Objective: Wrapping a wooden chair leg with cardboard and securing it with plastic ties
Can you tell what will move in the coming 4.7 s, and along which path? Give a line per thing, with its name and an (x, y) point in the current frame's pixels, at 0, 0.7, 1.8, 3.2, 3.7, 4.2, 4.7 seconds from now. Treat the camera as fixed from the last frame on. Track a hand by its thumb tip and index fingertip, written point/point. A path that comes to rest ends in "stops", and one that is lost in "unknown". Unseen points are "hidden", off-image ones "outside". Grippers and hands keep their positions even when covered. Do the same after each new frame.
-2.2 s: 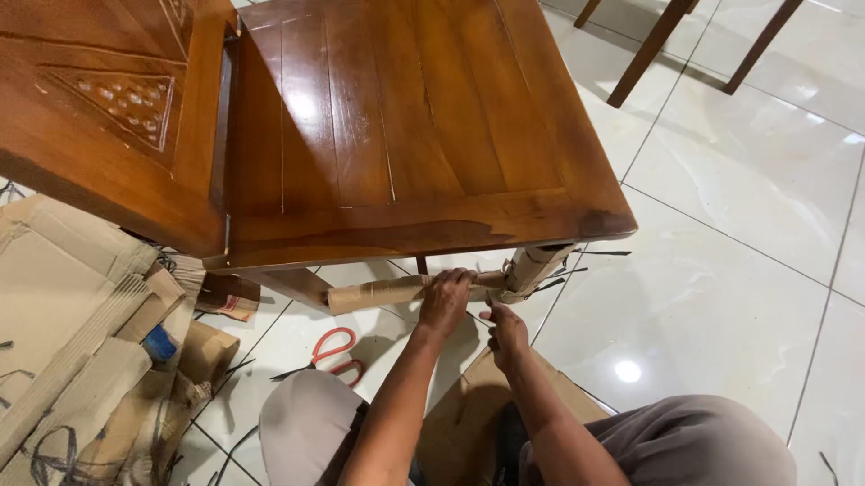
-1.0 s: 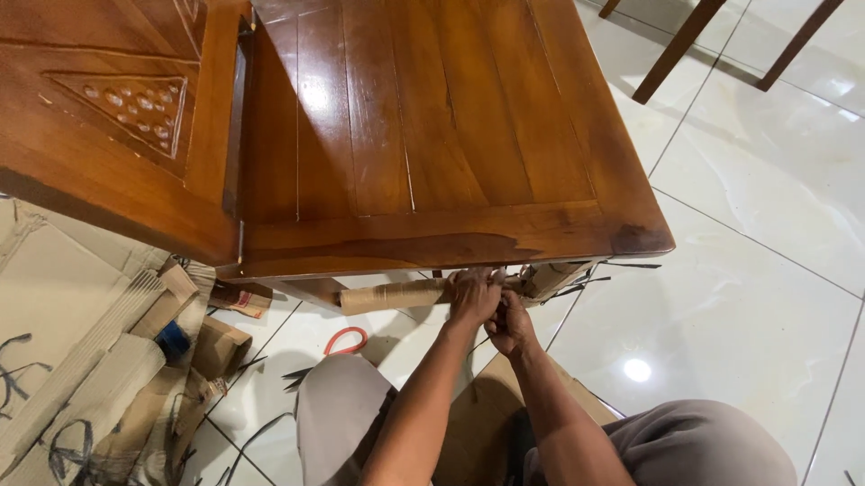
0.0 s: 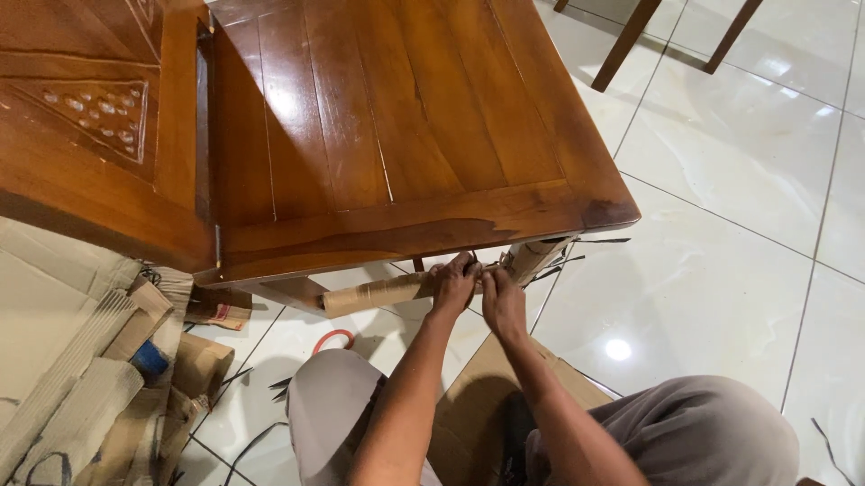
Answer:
black plastic tie: (480, 273) (475, 273) (482, 285) (487, 290) (486, 290) (485, 286) (484, 283)
left hand: (480, 266)/(476, 267) (477, 277)/(480, 266) (481, 269)/(482, 267) (479, 286)/(477, 287) (488, 304)/(482, 305) (488, 305)/(487, 303) (488, 301)/(488, 300)
right hand: (484, 274)/(483, 281) (478, 264)/(480, 262) (480, 278)/(474, 280) (493, 315)/(483, 320) (495, 320)/(484, 326) (533, 304)/(526, 307) (484, 285)/(486, 286)

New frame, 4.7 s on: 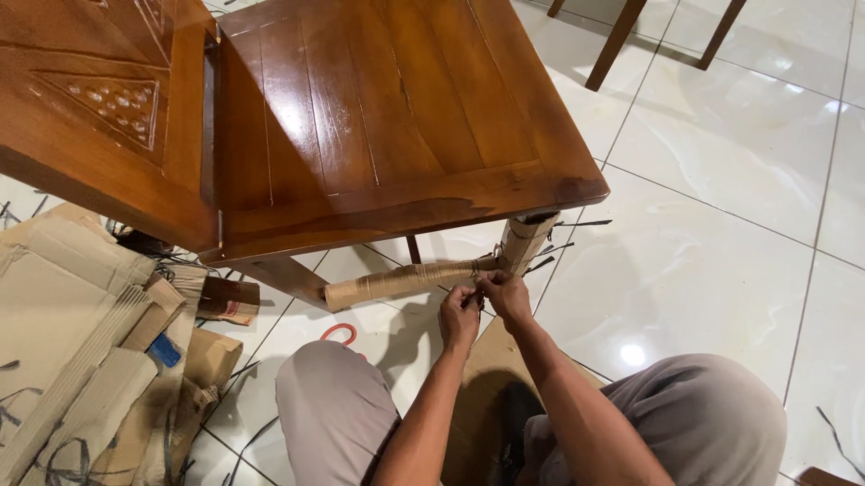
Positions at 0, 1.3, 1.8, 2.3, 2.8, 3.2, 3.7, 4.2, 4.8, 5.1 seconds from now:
left hand: (480, 295)/(480, 294) (479, 274)/(480, 277) (471, 267)/(478, 274) (473, 273)/(474, 271) (467, 274)/(457, 270) (473, 275)/(474, 279) (467, 257)/(467, 256) (465, 251)/(464, 257) (475, 268)/(470, 249) (469, 265)/(468, 251)

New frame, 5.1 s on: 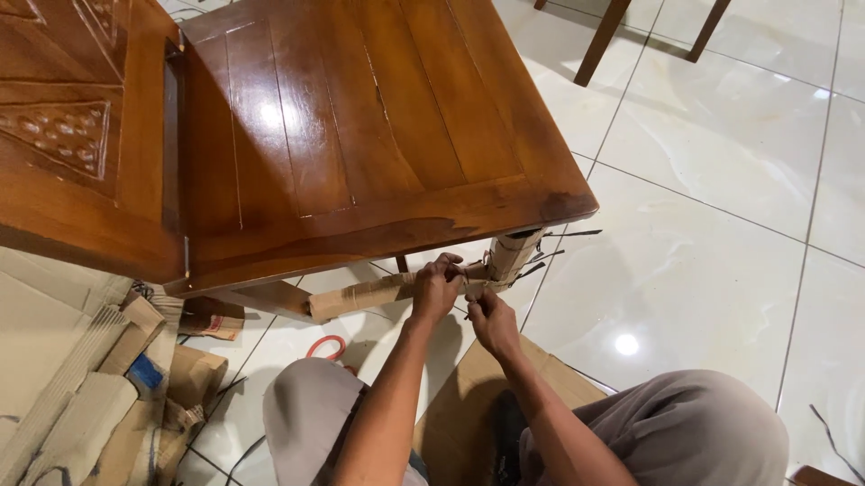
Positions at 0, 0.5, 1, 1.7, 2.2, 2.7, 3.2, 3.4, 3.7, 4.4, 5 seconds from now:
left hand: (460, 278)/(459, 264) (463, 279)/(456, 265) (464, 280)/(460, 265) (464, 279)/(459, 264) (464, 281)/(459, 265) (463, 281)/(458, 265) (459, 277)/(460, 265) (457, 280)/(459, 274) (461, 283)/(460, 281) (455, 271)/(456, 270) (461, 272)/(460, 271)
right hand: (471, 306)/(468, 302) (478, 298)/(471, 284) (470, 289)/(469, 285) (472, 285)/(471, 283) (470, 282)/(477, 281) (470, 287)/(470, 282) (470, 283)/(468, 287) (470, 281)/(468, 285) (466, 281)/(465, 285) (471, 292)/(470, 300) (473, 303)/(468, 301)

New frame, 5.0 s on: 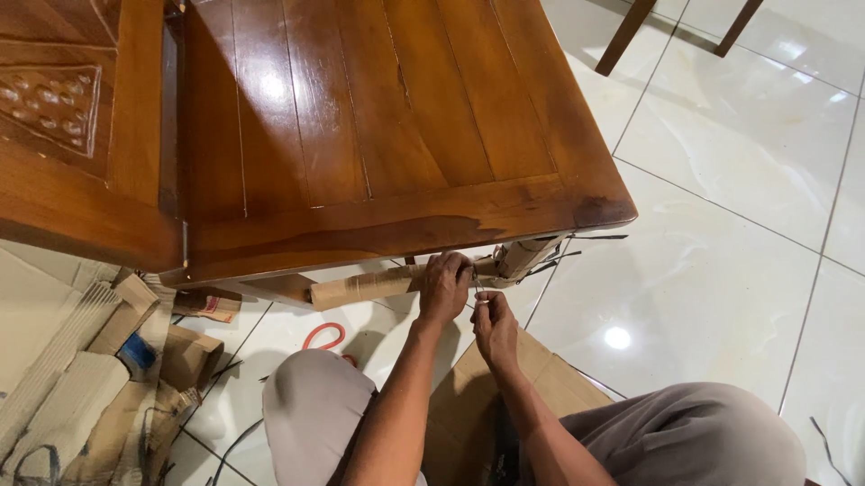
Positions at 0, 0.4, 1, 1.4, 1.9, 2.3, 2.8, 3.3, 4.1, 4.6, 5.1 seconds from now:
black plastic tie: (238, 439) (238, 439) (238, 439) (238, 439) (238, 439) (238, 439) (238, 439) (238, 439) (242, 437) (273, 424) (371, 360)
left hand: (471, 269)/(469, 268) (471, 267)/(466, 268) (469, 265)/(468, 267) (458, 275)/(465, 266) (424, 360)/(428, 353) (358, 413)/(360, 407) (304, 452)/(303, 448) (293, 443)/(294, 437) (277, 460)/(284, 453) (247, 450)/(256, 432) (363, 372)/(368, 370)
right hand: (481, 302)/(476, 299) (483, 304)/(477, 300) (482, 309)/(475, 303) (483, 345)/(481, 340) (443, 372)/(440, 367) (388, 394)/(383, 393) (322, 440)/(320, 437) (298, 443)/(291, 426) (284, 421)/(278, 419) (310, 437)/(303, 437) (370, 366)/(367, 362)

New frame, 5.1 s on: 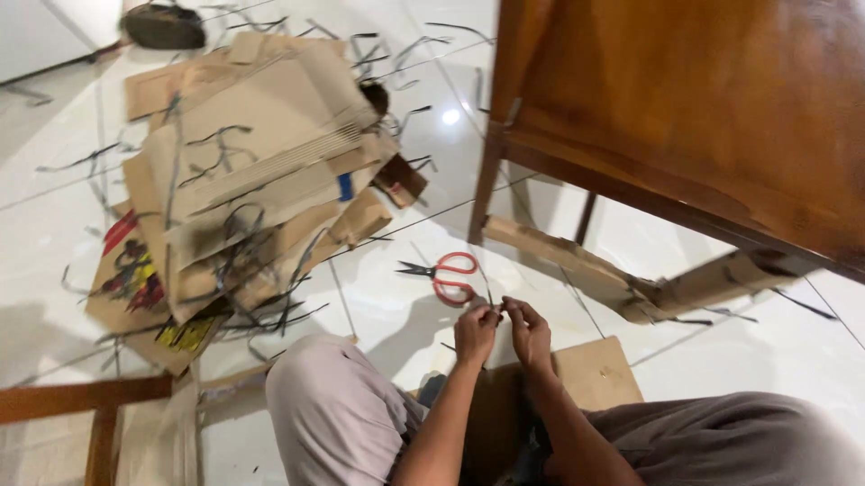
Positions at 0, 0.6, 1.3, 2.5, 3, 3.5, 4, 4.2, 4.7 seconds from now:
black plastic tie: (489, 308) (579, 318) (576, 308) (564, 306) hidden hidden hidden hidden (579, 286)
left hand: (498, 308)/(499, 310) (576, 317)/(585, 306) (581, 272)/(589, 262) (591, 265)/(597, 258) (596, 268)/(589, 269) (597, 268)/(590, 269) (586, 268)/(586, 265) (587, 275)/(584, 271) (603, 266)/(600, 265)
right hand: (507, 308)/(503, 304) (582, 330)/(577, 340) (582, 311)/(578, 316) (589, 267)/(587, 279) (595, 258)/(583, 269) (595, 266)/(581, 275) (584, 271)/(572, 274) (580, 284)/(568, 288) (593, 294)/(584, 290)

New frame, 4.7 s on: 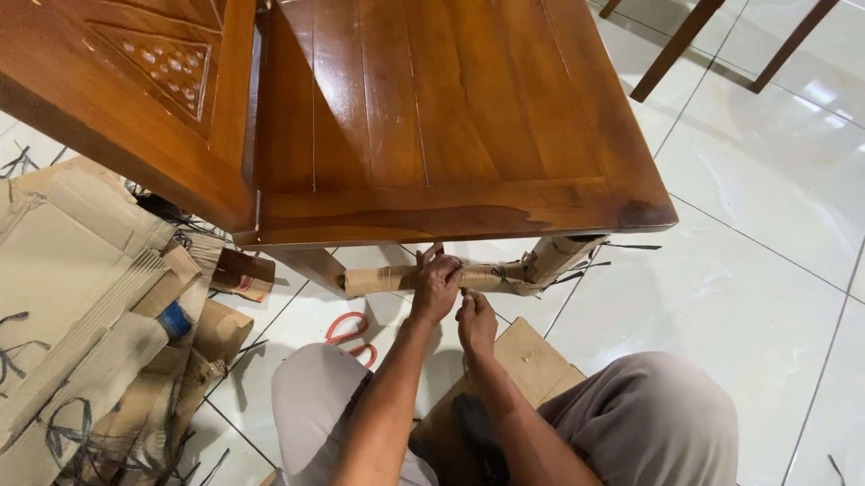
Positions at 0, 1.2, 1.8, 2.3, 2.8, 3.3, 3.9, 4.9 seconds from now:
left hand: (463, 269)/(460, 270) (461, 293)/(464, 299) (462, 299)/(464, 302) (461, 305)/(462, 306) (455, 290)/(451, 290) (461, 287)/(457, 288) (463, 281)/(458, 283) (459, 280)/(459, 286)
right hand: (469, 298)/(463, 294) (469, 323)/(462, 321) (461, 287)/(466, 284) (466, 298)/(465, 294) (466, 301)/(464, 297) (469, 301)/(460, 289) (458, 294)/(459, 297) (461, 291)/(457, 301)

